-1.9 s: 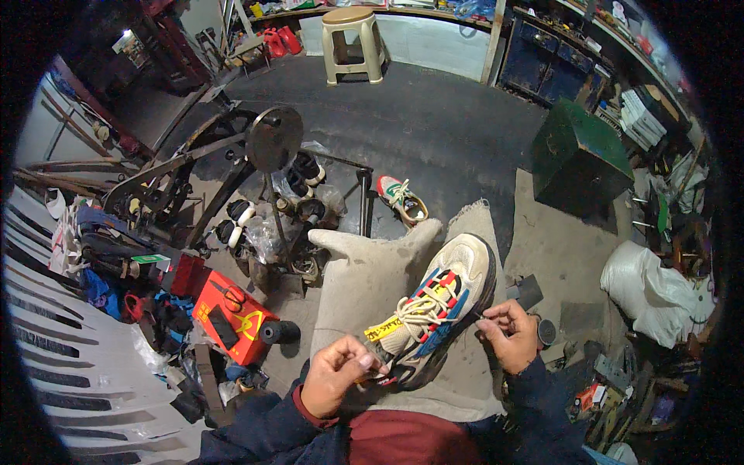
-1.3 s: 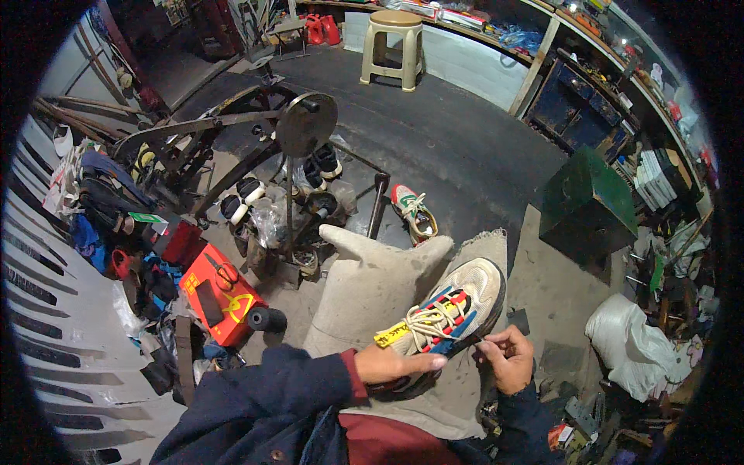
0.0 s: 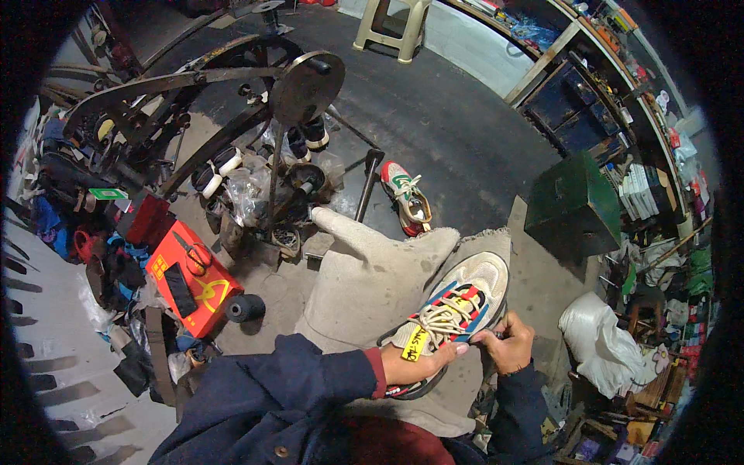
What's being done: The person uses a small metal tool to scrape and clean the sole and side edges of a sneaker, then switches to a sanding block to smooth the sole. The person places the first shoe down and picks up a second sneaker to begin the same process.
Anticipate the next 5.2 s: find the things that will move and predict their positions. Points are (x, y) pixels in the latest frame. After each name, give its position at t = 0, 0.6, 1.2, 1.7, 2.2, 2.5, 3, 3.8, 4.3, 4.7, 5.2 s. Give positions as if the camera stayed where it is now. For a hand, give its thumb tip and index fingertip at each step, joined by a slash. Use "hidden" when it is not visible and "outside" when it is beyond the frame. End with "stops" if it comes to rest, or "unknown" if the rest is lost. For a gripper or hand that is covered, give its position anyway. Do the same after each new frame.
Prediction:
beige sneaker with blue and red panels: (450, 320) (449, 322) (446, 320) (420, 321) (417, 321) (425, 321) stops
small metal stitching awl: (493, 334) (494, 345) (498, 327) (492, 322) (491, 327) (480, 352) (482, 330) (485, 325) (497, 327) stops
left hand: (465, 353)/(472, 331) (455, 328)/(464, 322) (439, 350)/(441, 334) (315, 299)/(309, 328) (347, 316)/(350, 320) (463, 334)/(480, 331) (463, 308)/(462, 305) (462, 292)/(456, 295) (443, 311)/(455, 304) (246, 342)/(262, 333) (239, 335)/(231, 328)
right hand: (471, 334)/(501, 337) (523, 355)/(497, 310) (464, 332)/(489, 335) (453, 329)/(484, 325) (466, 326)/(484, 323) (478, 355)/(478, 345) (485, 343)/(490, 335) (471, 326)/(482, 323) (488, 329)/(481, 332) (481, 329)/(479, 332) (482, 327)/(477, 331)

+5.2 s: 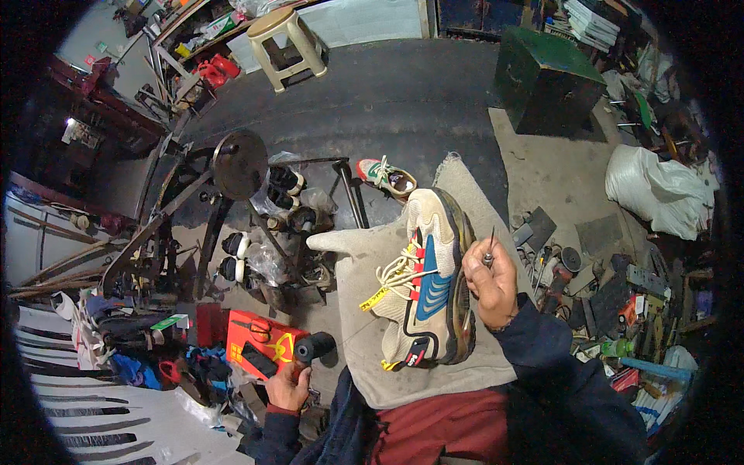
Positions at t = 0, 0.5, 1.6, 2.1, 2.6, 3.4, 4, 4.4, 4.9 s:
beige sneaker with blue and red panels: (431, 282) (431, 282) (431, 282) (429, 280) (415, 282) (427, 284) (429, 286) (425, 282) (433, 277)
small metal stitching awl: (488, 255) (491, 257) (481, 255) (483, 258) (467, 271) (465, 262) (468, 267) (478, 261) (493, 275)
left hand: (304, 368)/(296, 366) (260, 358)/(289, 391) (305, 365)/(294, 346) (419, 296)/(431, 280) (401, 278)/(409, 266) (438, 316)/(440, 284) (431, 320)/(435, 278) (427, 319)/(427, 285) (391, 330)/(394, 309)
right hand: (472, 258)/(473, 264) (473, 259)/(476, 264) (462, 260)/(468, 265) (475, 263)/(472, 254) (481, 288)/(463, 257) (487, 268)/(468, 264) (472, 274)/(463, 266) (465, 268)/(468, 259) (478, 280)/(480, 269)

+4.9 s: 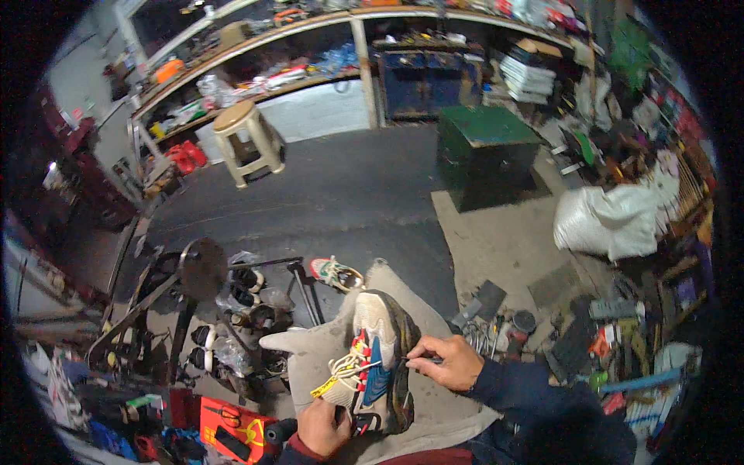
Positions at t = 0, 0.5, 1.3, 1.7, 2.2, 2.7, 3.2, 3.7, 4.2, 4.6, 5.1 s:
small metal stitching awl: (425, 359) (429, 353) (428, 339) (427, 344) (420, 340) (474, 337) (496, 355) (411, 341) (410, 341) (413, 346) (402, 358)
left hand: (342, 413)/(342, 395) (323, 420)/(323, 424) (401, 381)/(402, 354) (391, 373)/(395, 351) (382, 365)/(389, 347) (383, 364)/(392, 352) (365, 356)/(379, 349) (319, 405)/(326, 407) (196, 393)/(214, 413) (339, 393)/(339, 394) (374, 362)/(380, 356)
right hand: (411, 365)/(413, 356) (417, 360)/(419, 353) (418, 352)/(428, 347) (410, 354)/(420, 346) (400, 358)/(421, 334) (449, 347)/(469, 338) (510, 319)/(501, 344) (383, 367)/(410, 347) (379, 366)/(405, 341) (400, 352)/(406, 347) (411, 363)/(397, 361)

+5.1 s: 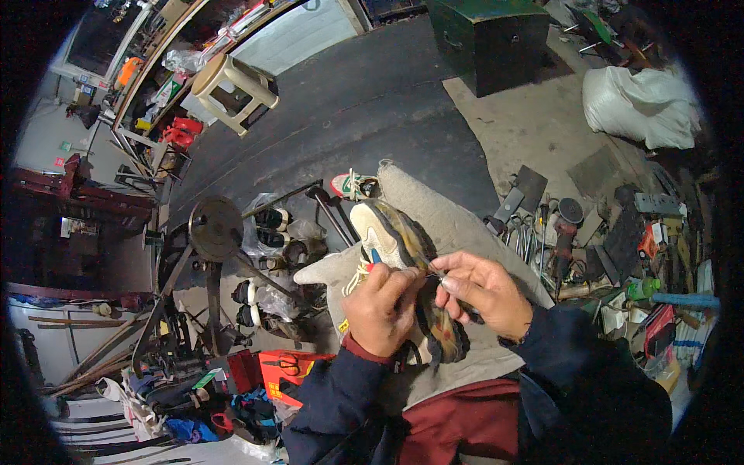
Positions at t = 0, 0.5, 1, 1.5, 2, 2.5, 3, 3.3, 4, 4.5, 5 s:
beige sneaker with blue and red panels: (407, 279) (407, 279) (407, 279) (407, 279) (407, 279) (407, 279) (407, 279) (405, 287) (399, 295) stops
small metal stitching awl: (439, 274) (427, 267) (435, 258) (461, 288) (429, 261) (439, 258) (440, 258) (447, 263) (441, 268) (445, 263) (442, 261)
left hand: (408, 284)/(413, 276) (410, 284)/(408, 279) (403, 272)/(401, 270) (394, 249)/(392, 254) (396, 262)/(397, 258) (398, 245)/(397, 245) (397, 246)/(397, 245) (356, 328)/(360, 306) (331, 393)/(329, 396) (295, 390)/(320, 418) (331, 405)/(345, 431)
right hand: (450, 280)/(434, 279) (440, 278)/(434, 270) (443, 271)/(441, 263) (436, 290)/(428, 271) (417, 263)/(405, 247) (426, 258)/(417, 251) (430, 268)/(437, 260) (420, 277)/(442, 268) (419, 280)/(441, 270) (418, 275)/(443, 273) (417, 272)/(437, 269)

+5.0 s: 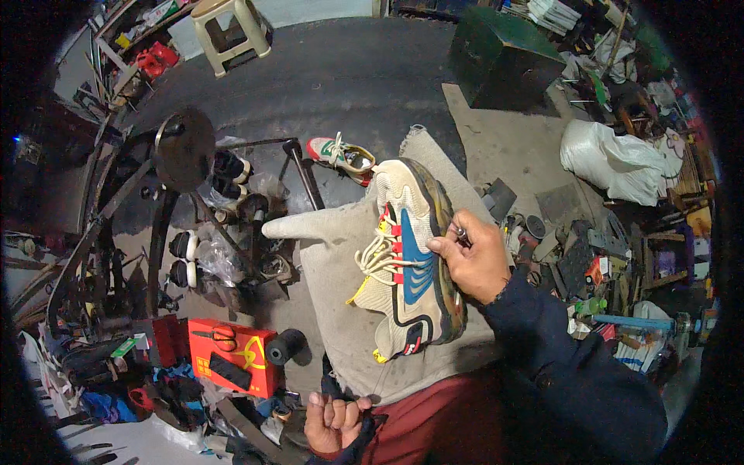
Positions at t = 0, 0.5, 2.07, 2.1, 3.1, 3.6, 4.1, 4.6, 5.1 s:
small metal stitching awl: (460, 234) (451, 253) hidden hidden hidden hidden hidden hidden hidden
flat rectangular metal blade: hidden hidden hidden hidden (561, 268) (483, 199) (465, 179) (468, 181) (476, 181)
left hand: (305, 390)/(321, 422) (231, 375)/(246, 363) (310, 302)/(299, 269) (327, 296)/(318, 261) (415, 234)/(421, 227) (401, 230)/(404, 226) (414, 221)/(412, 215) (418, 213)/(412, 209) (403, 192)/(401, 196)
right hand: (432, 240)/(453, 241) (436, 253)/(451, 248) (505, 344)/(512, 341) (506, 343)/(513, 341) (563, 273)/(559, 260) (479, 199)/(482, 192) (459, 184)/(465, 175) (462, 187)/(466, 176) (477, 183)/(478, 172)

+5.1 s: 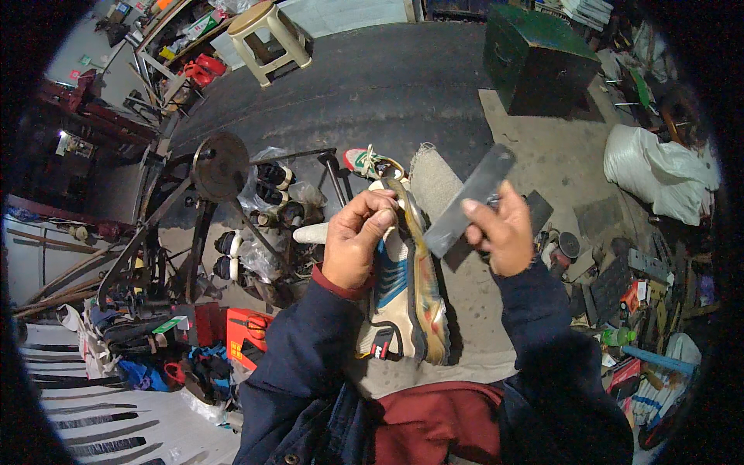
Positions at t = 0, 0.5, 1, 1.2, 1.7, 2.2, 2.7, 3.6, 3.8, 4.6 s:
beige sneaker with blue and red panels: (405, 279) (405, 279) (405, 279) (405, 279) (407, 278) (392, 242) (386, 246) (391, 254) (395, 253) (402, 244)
flat rectangular metal blade: (470, 201) (564, 249) (580, 273) (564, 258) (557, 274) (502, 279) (435, 275) (410, 241) (413, 237) (415, 226)
left hand: (389, 214)/(389, 217) (482, 194)/(471, 191) (324, 271)/(322, 232) (332, 331)/(316, 288) (366, 287)/(367, 270) (386, 253)/(364, 236) (361, 274)/(355, 258) (340, 278)/(347, 284) (301, 275)/(327, 283) (340, 279)/(354, 292)
right hand: (469, 204)/(474, 191) (566, 250)/(572, 246) (596, 259)/(584, 261) (580, 248)/(565, 237) (575, 249)/(561, 246) (528, 271)/(532, 247) (443, 266)/(441, 251) (411, 243)/(394, 225) (408, 238)/(394, 219) (414, 235)/(402, 218)

